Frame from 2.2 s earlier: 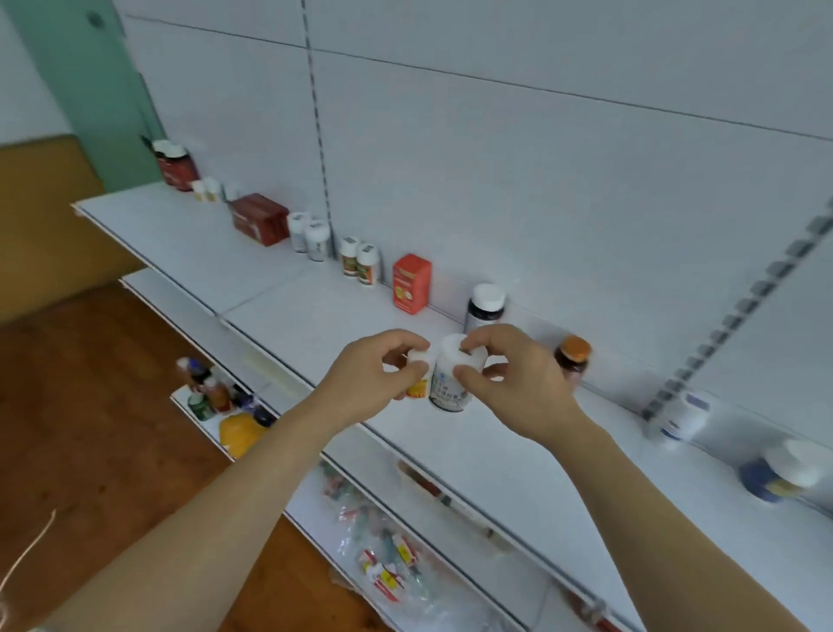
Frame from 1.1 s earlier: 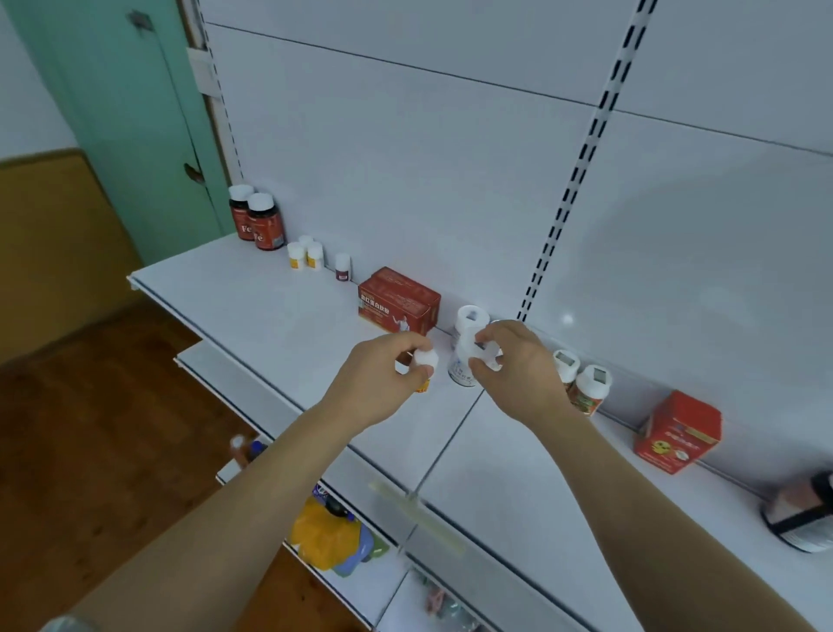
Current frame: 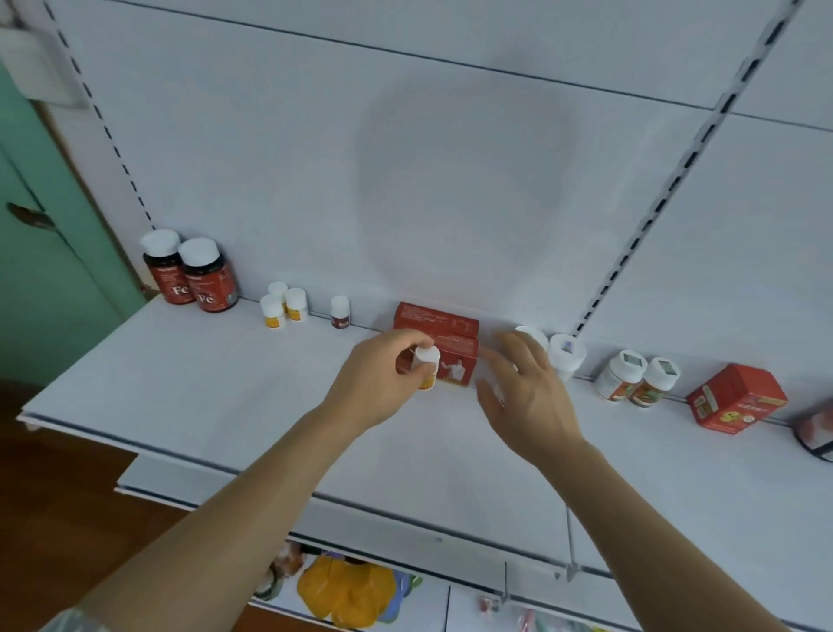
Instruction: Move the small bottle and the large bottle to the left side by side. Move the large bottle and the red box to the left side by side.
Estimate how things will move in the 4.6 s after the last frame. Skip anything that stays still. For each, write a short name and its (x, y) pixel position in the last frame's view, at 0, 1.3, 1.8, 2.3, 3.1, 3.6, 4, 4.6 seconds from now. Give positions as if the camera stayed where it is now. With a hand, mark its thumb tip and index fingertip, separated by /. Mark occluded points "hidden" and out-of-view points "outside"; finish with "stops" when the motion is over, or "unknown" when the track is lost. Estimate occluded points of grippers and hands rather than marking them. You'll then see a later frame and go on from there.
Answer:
small white bottle with yellow label: (427, 367) (292, 315) stops
left hand: (429, 363)/(431, 341) (280, 318)/(287, 309) (302, 314)/(308, 300) (492, 381)/(497, 343) outside outside outside outside
right hand: (486, 376)/(489, 353) (321, 338)/(334, 310) (331, 340)/(361, 314) (502, 428)/(558, 401) outside outside outside outside

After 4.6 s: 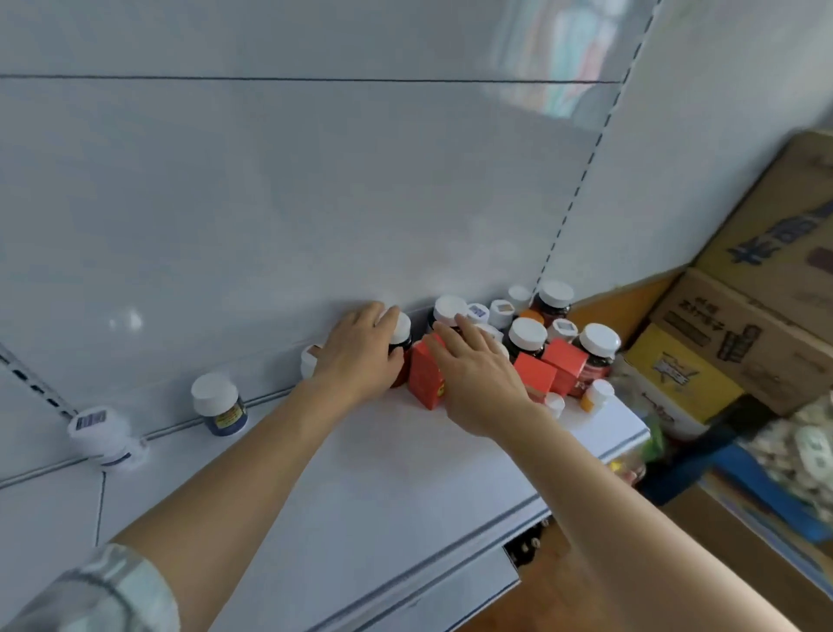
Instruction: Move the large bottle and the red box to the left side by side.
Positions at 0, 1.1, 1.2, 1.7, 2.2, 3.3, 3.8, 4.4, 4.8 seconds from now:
large red Fe bottle with white cap: (398, 347) (346, 367) (332, 378) (93, 581) outside outside outside hidden hidden
small red box with yellow cartoon: (426, 374) (413, 353) (401, 358) (204, 531) outside outside outside outside outside
left hand: (396, 347)/(391, 307) (354, 329)/(326, 307) (337, 341)/(309, 318) (50, 524)/(39, 471) outside outside outside unknown
right hand: (448, 383)/(427, 329) (411, 338)/(392, 304) (399, 341)/(383, 307) (157, 504)/(145, 459) outside outside outside outside unknown

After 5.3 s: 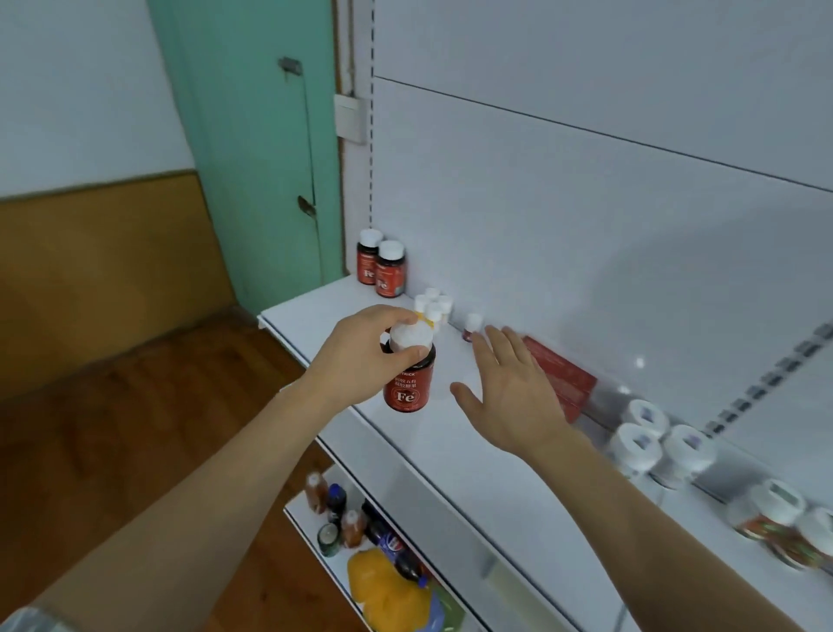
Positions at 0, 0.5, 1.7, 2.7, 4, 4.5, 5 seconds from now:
large red Fe bottle with white cap: (409, 370) (350, 284) (349, 270) stops
left hand: (421, 347)/(416, 316) (353, 267)/(354, 244) (347, 250)/(358, 236) (416, 310)/(441, 292) unknown
right hand: (456, 381)/(481, 334) (388, 289)/(413, 264) (358, 275)/(392, 260) (417, 341)/(476, 340) unknown

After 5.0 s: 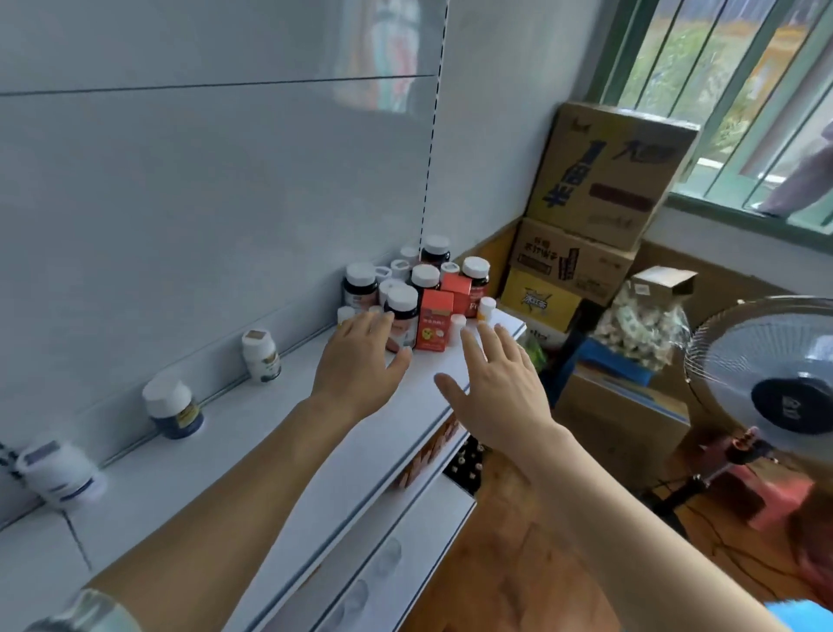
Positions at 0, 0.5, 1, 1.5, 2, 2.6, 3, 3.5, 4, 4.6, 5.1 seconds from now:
large dark bottle with white and pink label: (402, 315) (402, 315) (403, 320) (384, 321) (351, 352) (266, 485) outside outside outside outside outside
small red box with yellow cartoon: (435, 321) (435, 321) (434, 320) (422, 303) (394, 321) (317, 422) outside outside outside outside outside
left hand: (405, 346)/(386, 311) (406, 316)/(389, 286) (406, 309)/(399, 291) (403, 285)/(373, 273) (363, 300)/(329, 295) (267, 423)/(205, 430) outside outside outside outside outside
right hand: (439, 368)/(468, 319) (443, 317)/(441, 276) (441, 319)/(437, 300) (430, 293)/(408, 272) (394, 302)/(370, 287) (314, 406)/(278, 397) outside outside outside outside outside

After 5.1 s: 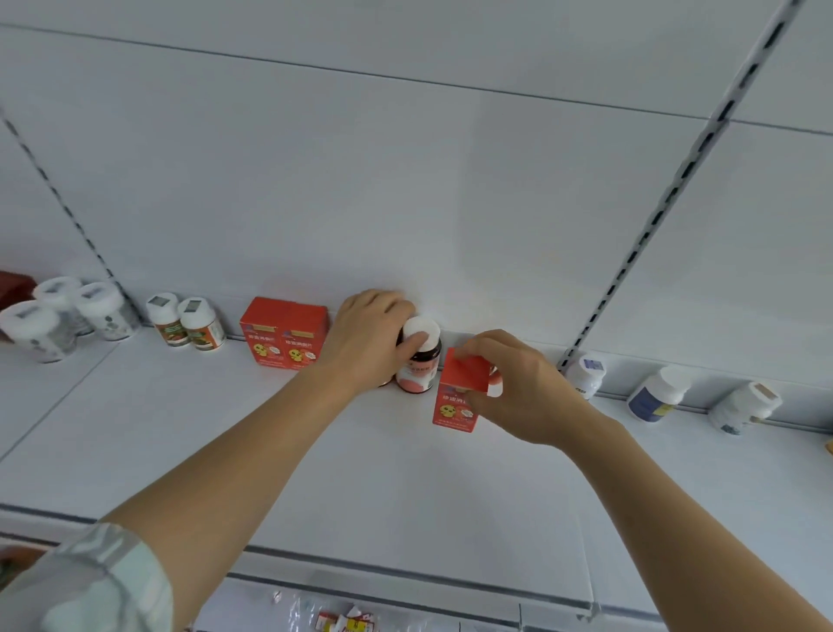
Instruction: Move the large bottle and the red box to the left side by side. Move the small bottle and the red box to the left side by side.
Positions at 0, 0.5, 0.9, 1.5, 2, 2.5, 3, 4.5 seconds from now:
small red box with yellow cartoon: (461, 390) (309, 377) (231, 365) (246, 365) stops
left hand: (421, 336)/(408, 317) (247, 323)/(242, 304) (173, 345)/(180, 322) (192, 344)/(203, 314) (242, 339)/(250, 312) (479, 430)/(479, 394) outside outside
right hand: (468, 395)/(455, 354) (314, 376)/(303, 340) (237, 372)/(233, 338) (257, 368)/(254, 341) (276, 381)/(292, 339) (514, 502)/(570, 450) outside outside

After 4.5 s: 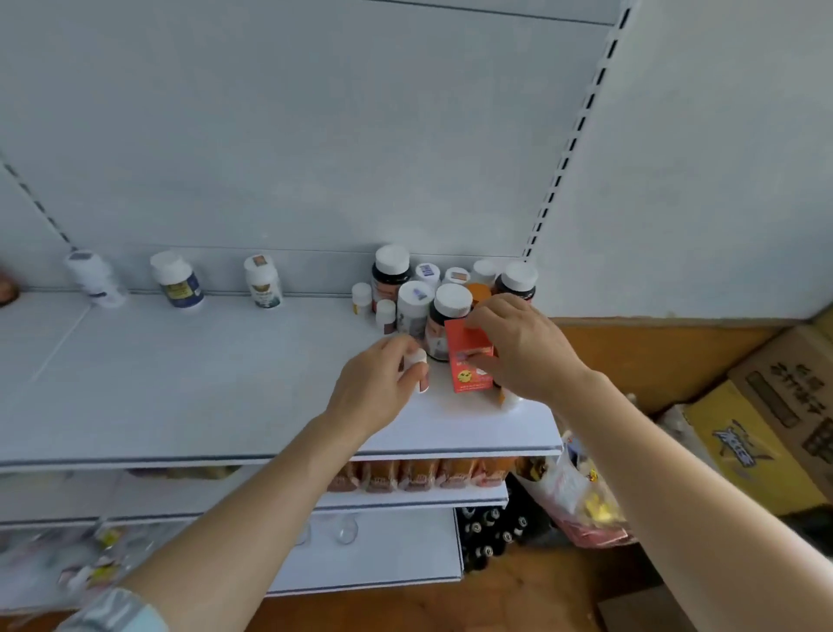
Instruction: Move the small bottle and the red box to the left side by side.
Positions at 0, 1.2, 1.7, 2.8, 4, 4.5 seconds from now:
small white bottle with dark red label: (416, 369) outside outside outside outside outside
small red box with yellow cartoon: (469, 354) (56, 372) outside outside outside outside
left hand: (421, 361)/(415, 356) outside/(14, 338) outside outside outside outside
right hand: (469, 359)/(473, 326) (33, 344)/(52, 313) outside outside outside outside

